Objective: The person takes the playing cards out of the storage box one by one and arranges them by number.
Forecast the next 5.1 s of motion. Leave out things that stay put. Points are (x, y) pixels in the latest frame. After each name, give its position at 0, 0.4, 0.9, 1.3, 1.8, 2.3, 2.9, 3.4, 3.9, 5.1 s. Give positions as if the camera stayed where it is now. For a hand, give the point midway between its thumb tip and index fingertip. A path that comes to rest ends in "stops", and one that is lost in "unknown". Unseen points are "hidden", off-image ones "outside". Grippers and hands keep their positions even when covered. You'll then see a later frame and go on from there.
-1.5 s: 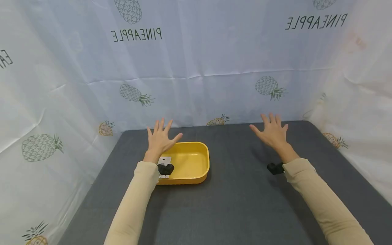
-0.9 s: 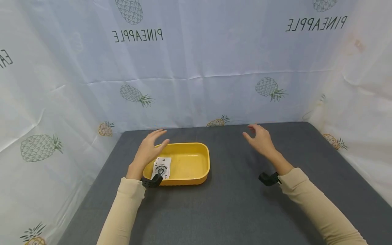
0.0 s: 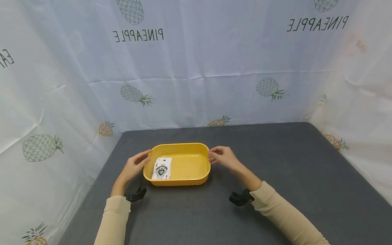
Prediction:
ace of spades playing card: (162, 169) (162, 169) (162, 169) (162, 169) (162, 169) (163, 169) (166, 166) (173, 158) (191, 144) (224, 140)
right hand: (208, 154) (187, 163) (173, 170) (172, 169) (168, 170) (168, 170) (171, 167) (178, 157) (197, 143) (231, 140)

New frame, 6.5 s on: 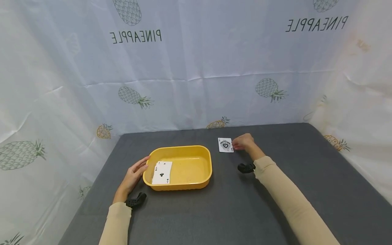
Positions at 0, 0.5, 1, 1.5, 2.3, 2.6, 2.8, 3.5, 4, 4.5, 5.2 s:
ace of clubs playing card: (162, 174) (162, 174) (162, 174) (162, 174) (159, 173) (161, 172) (163, 171) (163, 167) (168, 162) (172, 157) (205, 140)
right hand: (233, 143) (213, 148) (190, 159) (169, 174) (166, 172) (167, 172) (168, 173) (169, 169) (173, 164) (179, 159) (212, 141)

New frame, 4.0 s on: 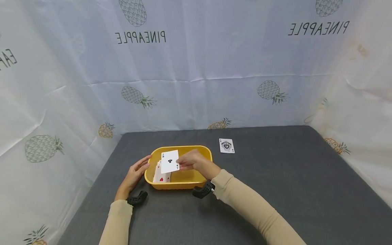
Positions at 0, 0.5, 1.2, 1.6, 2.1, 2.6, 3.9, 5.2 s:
ace of clubs playing card: (170, 161) (174, 157) (207, 140) (232, 137) (247, 141) (249, 145) stops
right hand: (175, 163) (181, 159) (214, 142) (239, 139) (257, 142) (258, 146) (225, 151) (170, 175)

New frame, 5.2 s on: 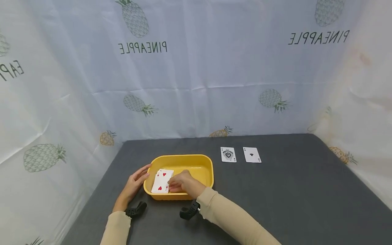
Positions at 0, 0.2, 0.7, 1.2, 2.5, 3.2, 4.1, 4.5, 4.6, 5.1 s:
two of hearts playing card: (162, 181) (161, 180) (163, 179) (166, 176) (218, 157) (230, 172) stops
right hand: (170, 183) (167, 183) (167, 182) (170, 179) (225, 161) (237, 176) (238, 178) (224, 174) (219, 174) (188, 181)

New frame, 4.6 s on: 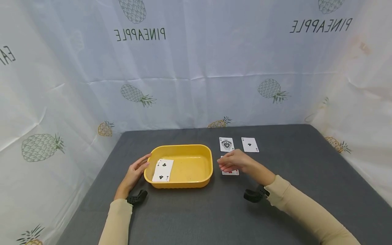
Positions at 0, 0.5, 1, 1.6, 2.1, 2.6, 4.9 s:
right hand: (218, 165) (188, 172) (172, 176) (167, 172) stops

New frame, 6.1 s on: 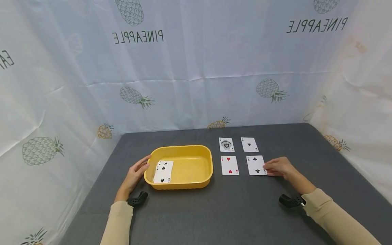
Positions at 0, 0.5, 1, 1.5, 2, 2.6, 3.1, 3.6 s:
right hand: (265, 170) (264, 167) (240, 164) (209, 164) (186, 169) (170, 175) (168, 176) (167, 174)

